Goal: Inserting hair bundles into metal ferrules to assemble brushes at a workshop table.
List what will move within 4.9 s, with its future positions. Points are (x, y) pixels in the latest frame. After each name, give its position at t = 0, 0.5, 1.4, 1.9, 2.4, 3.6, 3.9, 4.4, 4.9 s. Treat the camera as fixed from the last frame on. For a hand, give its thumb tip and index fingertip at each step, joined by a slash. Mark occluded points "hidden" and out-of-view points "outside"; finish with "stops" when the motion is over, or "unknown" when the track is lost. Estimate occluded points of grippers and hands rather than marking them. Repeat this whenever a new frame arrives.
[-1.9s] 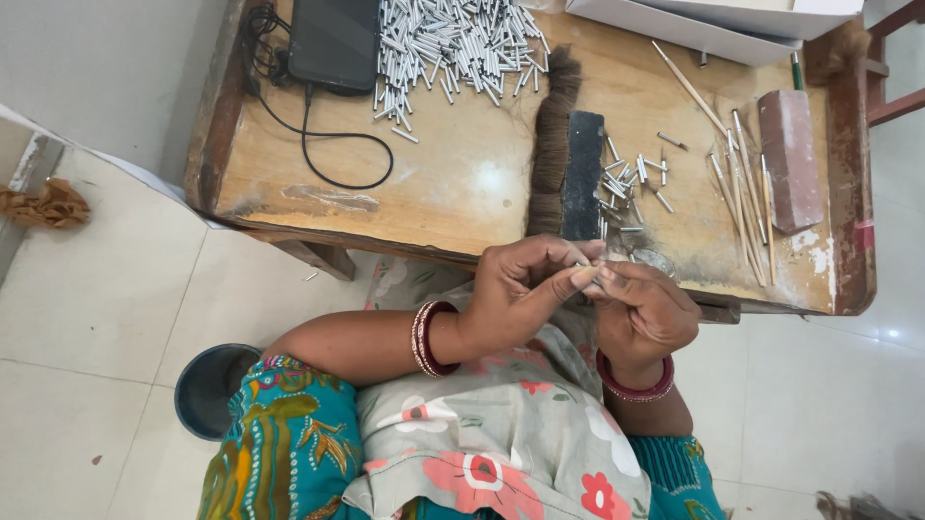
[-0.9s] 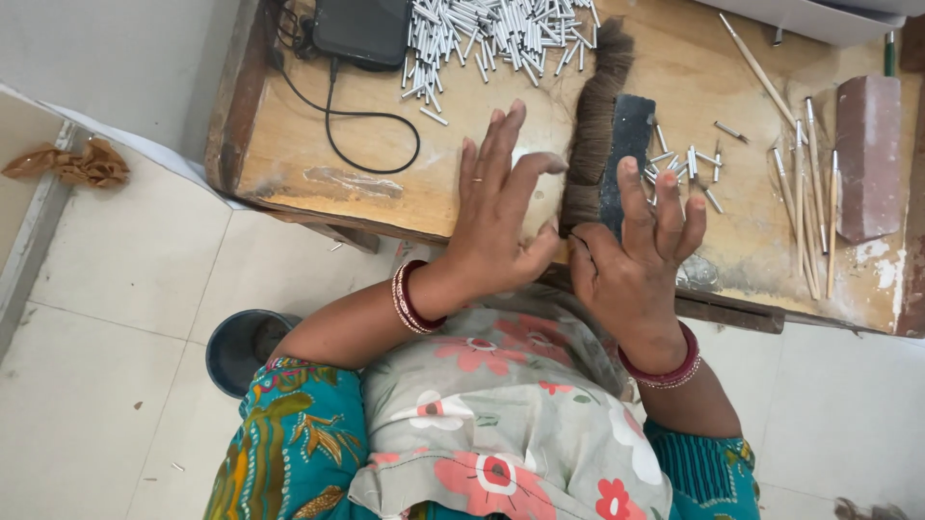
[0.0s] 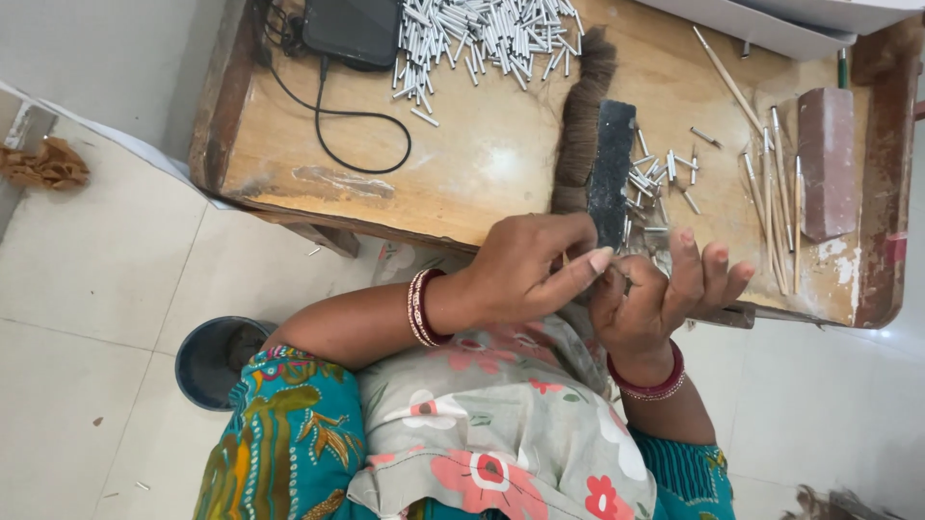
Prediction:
small silver metal ferrule: hidden hidden hidden (638, 250) (624, 263) (619, 279) hidden hidden hidden
small tuft of brown hair: (623, 280) (613, 270) (652, 271) (648, 262) (637, 273) hidden hidden hidden hidden
left hand: (597, 261)/(586, 247) (607, 275)/(594, 276) (462, 64)/(468, 60) (625, 250)/(633, 243) (602, 248)/(612, 246) (601, 274)/(614, 271) (573, 230)/(574, 160) (591, 243)/(591, 177) (541, 242)/(546, 206)
right hand: (616, 271)/(631, 268) (604, 270)/(617, 267) (662, 274)/(669, 266) (663, 276)/(659, 262) (645, 279)/(658, 273) (619, 270)/(634, 275) (655, 219)/(677, 209) (594, 250)/(610, 233) (562, 236)/(568, 241)

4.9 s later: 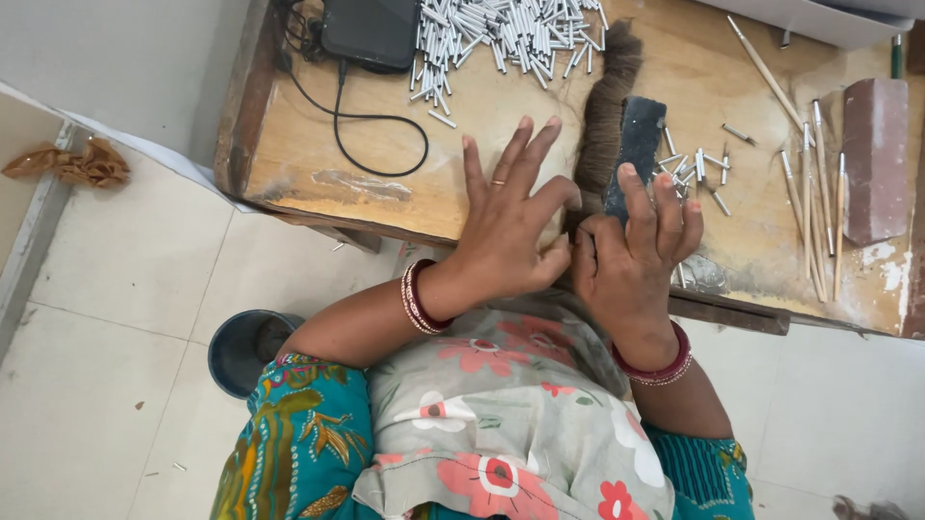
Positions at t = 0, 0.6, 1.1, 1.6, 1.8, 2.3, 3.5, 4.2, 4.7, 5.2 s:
small silver metal ferrule: hidden hidden hidden hidden hidden hidden hidden (667, 252) (658, 267) (659, 276)
small tuft of brown hair: hidden (641, 254) (634, 265) (665, 277) (678, 273) (672, 266) (707, 275) (676, 265) (669, 277) hidden
left hand: (562, 236)/(568, 199) (583, 250)/(579, 229) (630, 274)/(618, 272) (530, 126)/(545, 102) (496, 53)/(489, 45) (554, 96)/(572, 76) (504, 26)/(508, 27) (659, 252)/(663, 245) (636, 248)/(645, 248) (634, 262)/(644, 254)
right hand: (584, 230)/(590, 235) (650, 254)/(659, 249) (617, 291)/(640, 259) (685, 270)/(685, 266) (697, 276)/(704, 268) (685, 264)/(695, 262) (733, 285)/(732, 271) (686, 277)/(685, 260) (676, 290)/(683, 275) (656, 285)/(690, 288)

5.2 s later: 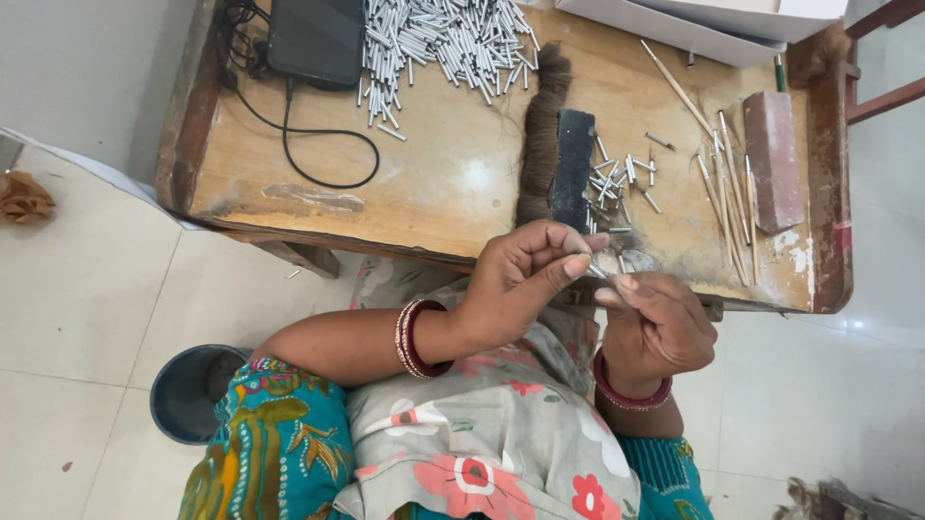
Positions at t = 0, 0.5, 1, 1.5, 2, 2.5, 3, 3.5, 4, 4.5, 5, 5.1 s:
small silver metal ferrule: (598, 273) (594, 280) (609, 235) hidden hidden hidden hidden hidden hidden hidden hidden hidden
small tuft of brown hair: hidden hidden hidden hidden hidden (578, 233) (580, 248) (608, 271) (614, 260) (611, 261) hidden hidden
left hand: (574, 262)/(583, 254) (579, 277)/(582, 274) (565, 249)/(565, 208) (565, 245)/(544, 162) (525, 239)/(527, 195) (529, 243)/(526, 227) (572, 260)/(565, 260) (482, 147)/(487, 128) (498, 95)/(506, 78) (582, 240)/(590, 241) (579, 261)/(587, 256) (578, 261)/(586, 258)
right hand: (597, 282)/(627, 281) (592, 274)/(610, 275) (618, 239)/(627, 235) (571, 248)/(586, 233) (544, 227)/(550, 232) (576, 233)/(582, 231) (575, 267)/(589, 255) (616, 269)/(621, 265) (625, 262)/(633, 256) (622, 274)/(624, 260) (583, 271)/(620, 261) (589, 279)/(626, 270)

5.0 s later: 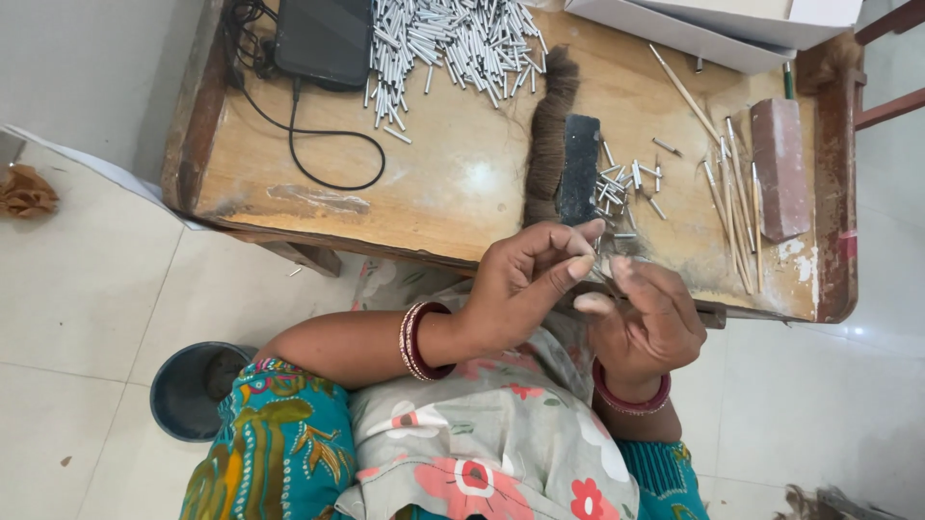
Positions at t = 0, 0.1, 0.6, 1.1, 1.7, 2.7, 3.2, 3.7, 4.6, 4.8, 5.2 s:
small silver metal ferrule: (601, 274) (596, 274) (598, 283) (594, 285) (585, 284) hidden hidden hidden hidden hidden hidden
small tuft of brown hair: hidden hidden hidden hidden hidden hidden hidden (582, 272) (614, 266) stops
left hand: (579, 268)/(587, 262) (578, 267)/(587, 264) (581, 275)/(582, 280) (576, 279)/(581, 276) (570, 278)/(581, 277) (512, 226)/(505, 170) (534, 256)/(525, 244) (577, 271)/(559, 275) (431, 67)/(421, 46) (509, 154)/(530, 133) (581, 250)/(585, 247)
right hand: (583, 277)/(621, 268) (589, 286)/(626, 277) (595, 279)/(610, 279) (590, 280)/(608, 284) (589, 272)/(602, 284) (540, 245)/(548, 248) (548, 242)/(555, 243) (590, 273)/(597, 272) (627, 270)/(631, 264) (620, 272)/(624, 262) (619, 288)/(616, 275)

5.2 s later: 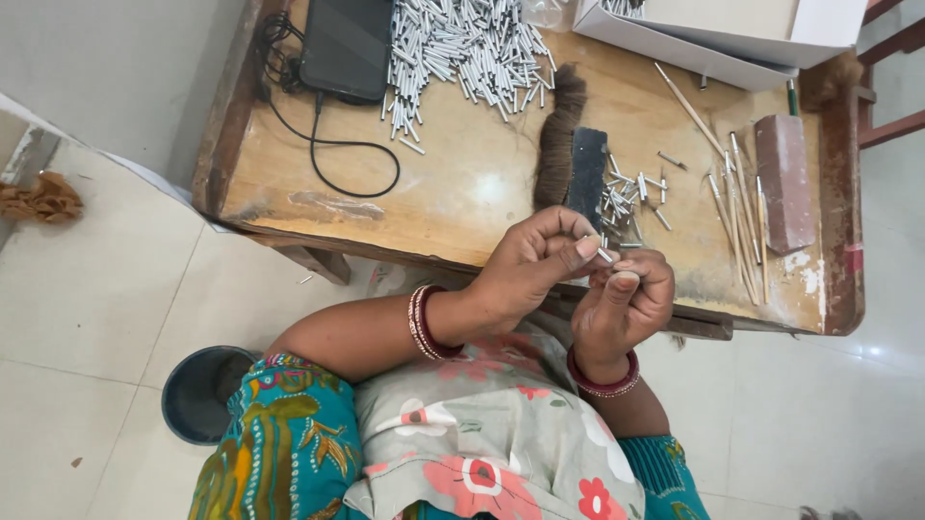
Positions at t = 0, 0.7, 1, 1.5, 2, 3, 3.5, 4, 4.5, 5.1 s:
small silver metal ferrule: (604, 254) (602, 283) (601, 285) (600, 293) (598, 293) hidden hidden hidden hidden hidden
left hand: (588, 245)/(592, 243) (582, 277)/(590, 269) (582, 281)/(588, 276) (585, 289)/(593, 285) (583, 290)/(586, 290) (558, 234)/(548, 170) (526, 213)/(505, 153) (541, 253)/(539, 235) (560, 252)/(551, 226) (585, 272)/(575, 276)
right hand: (625, 283)/(622, 271) (607, 283)/(623, 283) (613, 284)/(627, 289) (601, 290)/(616, 290) (599, 286)/(612, 293) (634, 255)/(627, 190) (559, 240)/(566, 236) (557, 238)/(563, 241) (598, 263)/(607, 260) (584, 275)/(593, 266)

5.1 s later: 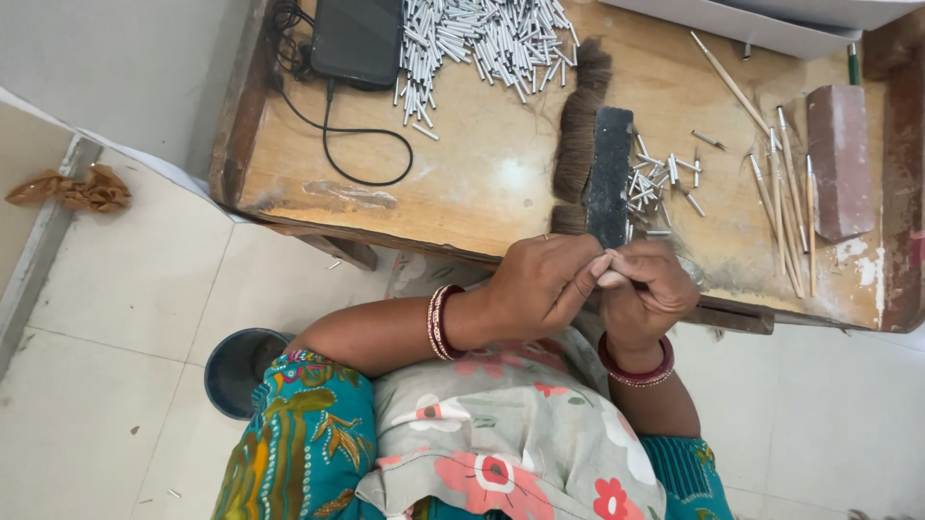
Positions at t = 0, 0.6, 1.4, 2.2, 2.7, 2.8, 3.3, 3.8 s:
small silver metal ferrule: hidden hidden (633, 256) (630, 271) (624, 280) (627, 280) (621, 283) hidden
small tuft of brown hair: (608, 263) (643, 265) (645, 266) hidden hidden hidden hidden hidden
left hand: (603, 263)/(592, 268) (464, 46)/(463, 48) (614, 243)/(624, 243) (606, 267)/(614, 262) (609, 272)/(615, 269) (609, 274)/(618, 271) (606, 273)/(607, 276) (588, 246)/(602, 145)
right hand: (603, 267)/(613, 259) (655, 263)/(661, 258) (657, 279)/(656, 266) (634, 277)/(658, 282) (621, 279)/(644, 279) (624, 279)/(645, 281) (617, 277)/(633, 284) (605, 247)/(626, 226)

